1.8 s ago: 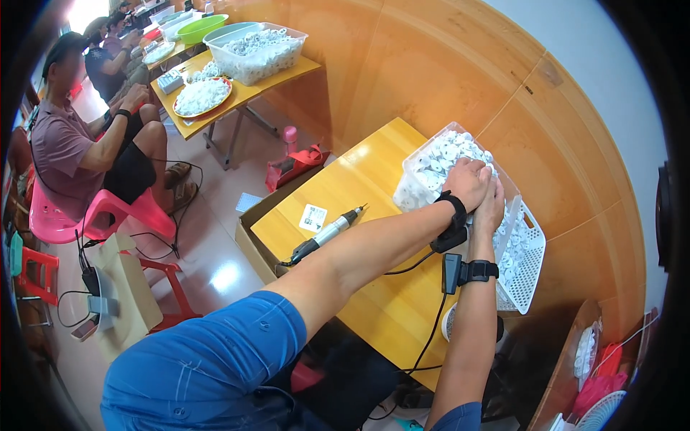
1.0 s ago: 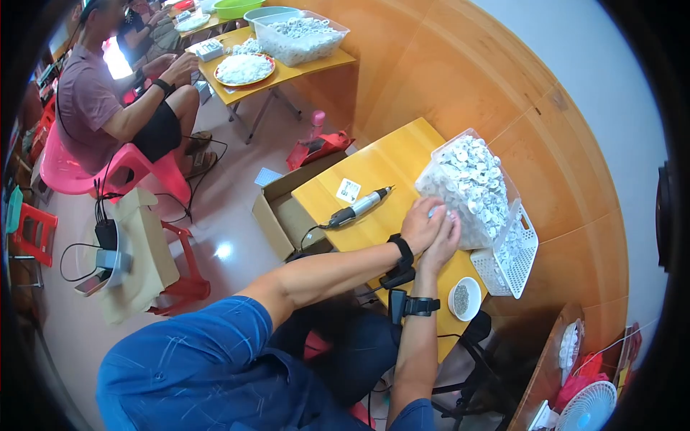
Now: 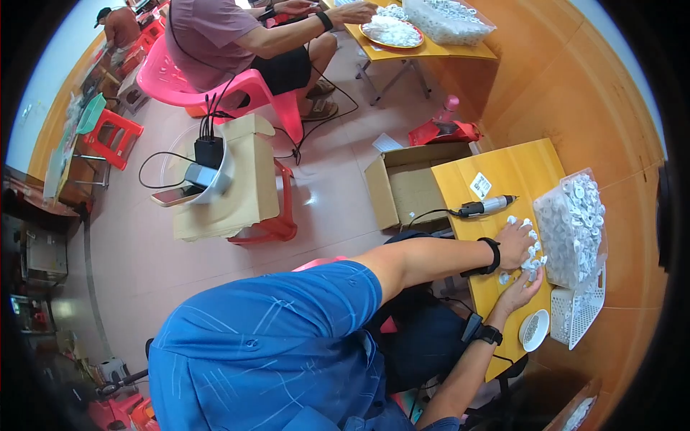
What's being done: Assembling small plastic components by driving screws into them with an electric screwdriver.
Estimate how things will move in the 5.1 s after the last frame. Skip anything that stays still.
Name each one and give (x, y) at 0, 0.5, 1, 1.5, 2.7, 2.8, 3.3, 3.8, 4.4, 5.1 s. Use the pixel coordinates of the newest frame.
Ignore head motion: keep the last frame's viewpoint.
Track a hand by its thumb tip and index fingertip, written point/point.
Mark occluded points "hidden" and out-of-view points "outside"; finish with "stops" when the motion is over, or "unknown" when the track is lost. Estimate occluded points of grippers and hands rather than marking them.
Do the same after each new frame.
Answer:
electric screwdriver: (486, 206) (495, 200) (488, 204) (447, 278) (446, 276) (447, 276) (447, 277) (444, 277) (458, 278) (457, 278)
left hand: (524, 248)/(528, 235) (484, 202)/(482, 181) (475, 211)/(467, 211) (423, 288)/(438, 273) (427, 281)/(441, 269) (428, 281)/(442, 270) (429, 284)/(440, 271) (428, 285)/(439, 271) (440, 291)/(449, 274) (437, 290)/(449, 270)
right hand: (527, 266)/(538, 262) (521, 282)/(530, 278) (513, 278)/(519, 274) (539, 315)/(541, 311) (526, 322)/(526, 320) (526, 324)/(525, 321) (527, 321)/(528, 321) (546, 317)/(543, 319) (502, 277)/(500, 274) (497, 272)/(494, 271)

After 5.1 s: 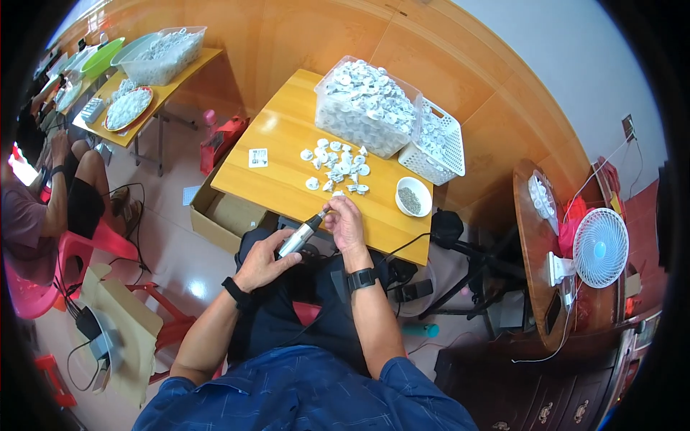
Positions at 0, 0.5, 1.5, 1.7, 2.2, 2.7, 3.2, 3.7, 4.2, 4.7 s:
electric screwdriver: (300, 236) (291, 235) (292, 231) (292, 232) (291, 232) (284, 233) (297, 234) (300, 233) stops
left hand: (299, 258)/(295, 236) (291, 254)/(290, 233) (291, 251)/(288, 234) (290, 251)/(288, 234) (287, 249)/(287, 235) (286, 252)/(283, 233) (297, 253)/(291, 232) (302, 254)/(294, 232) stops
right hand: (334, 198)/(333, 200) (326, 195)/(323, 196) (323, 194)/(318, 197) (322, 194)/(316, 197) (320, 195)/(316, 198) (315, 195)/(308, 197) (337, 197)/(346, 191) (344, 200)/(348, 193) (335, 205)/(336, 195) (335, 204)/(335, 195)

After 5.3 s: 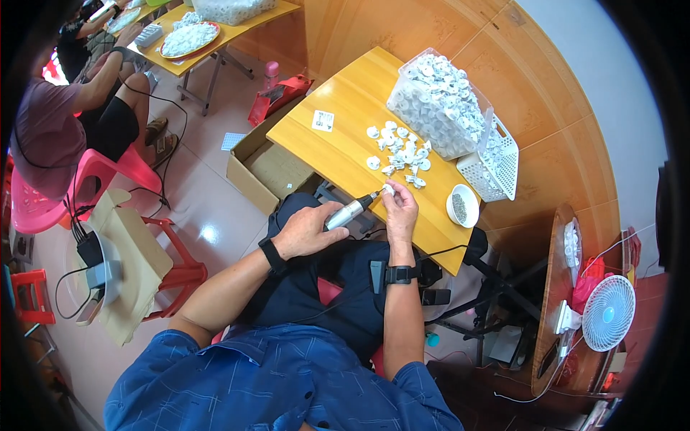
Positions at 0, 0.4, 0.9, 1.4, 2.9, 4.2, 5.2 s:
round white plastic part: (388, 190) (387, 192) (387, 192) hidden hidden hidden (410, 210)
right hand: (384, 191)/(386, 182) (381, 193)/(384, 184) (382, 192)/(385, 182) (412, 194)/(414, 186) (404, 186)/(408, 185) (393, 189)/(394, 181) (413, 193)/(421, 193)

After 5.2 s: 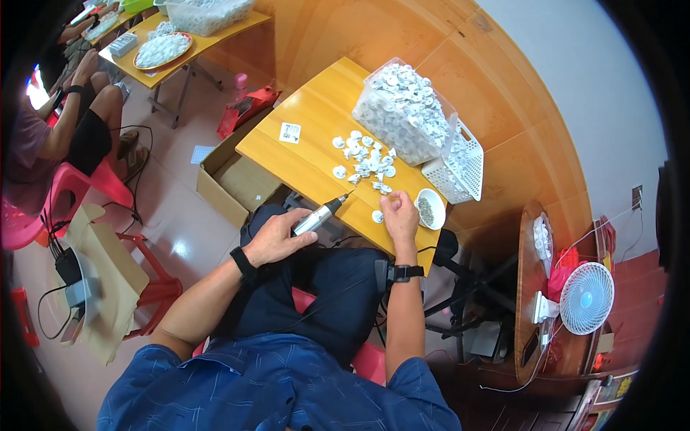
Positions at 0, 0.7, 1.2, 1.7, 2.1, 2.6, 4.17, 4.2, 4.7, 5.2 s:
round white plastic part: (377, 185) (387, 181) (366, 200) (361, 199) (358, 199) (358, 200) (383, 194) (389, 195) (384, 208) (384, 208)
right hand: (380, 200)/(388, 199) (385, 180)/(388, 182) (362, 198)/(368, 190) (356, 199)/(358, 189) (354, 199)/(357, 189) (354, 198)/(356, 189) (378, 195)/(379, 188) (382, 198)/(382, 190) (399, 203)/(399, 199) (422, 205)/(423, 206)

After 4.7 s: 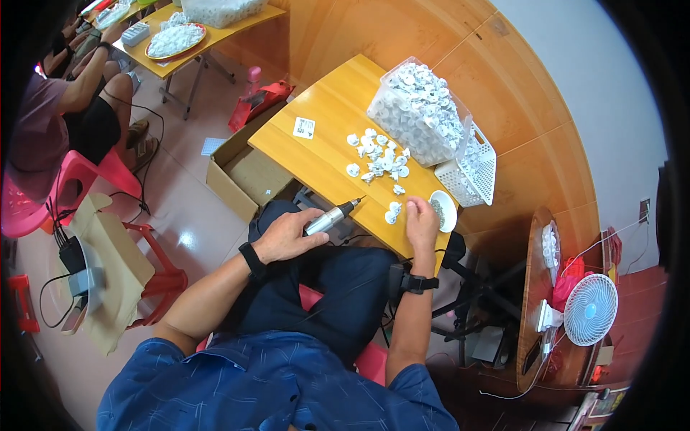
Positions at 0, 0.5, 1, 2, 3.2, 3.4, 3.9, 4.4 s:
round white plastic part: (399, 190) (399, 190) (399, 190) (399, 190) (399, 190) (399, 190) (411, 190) (389, 201)
right hand: (410, 204)/(410, 200) (432, 206)/(433, 207) (433, 207)/(436, 207) (377, 194)/(377, 190) (389, 184)/(384, 180) (404, 183)/(409, 185) (405, 188)/(408, 181) (383, 200)/(389, 193)

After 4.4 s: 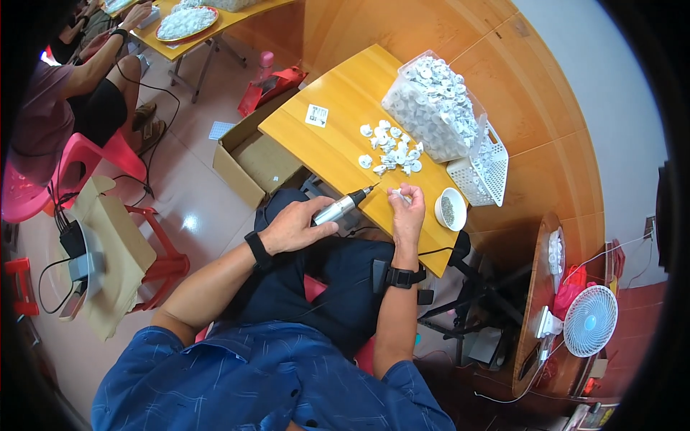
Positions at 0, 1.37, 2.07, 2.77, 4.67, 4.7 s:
round white plastic part: (400, 195) (383, 191) stops
right hand: (393, 193)/(400, 187) (378, 191)/(381, 182) stops

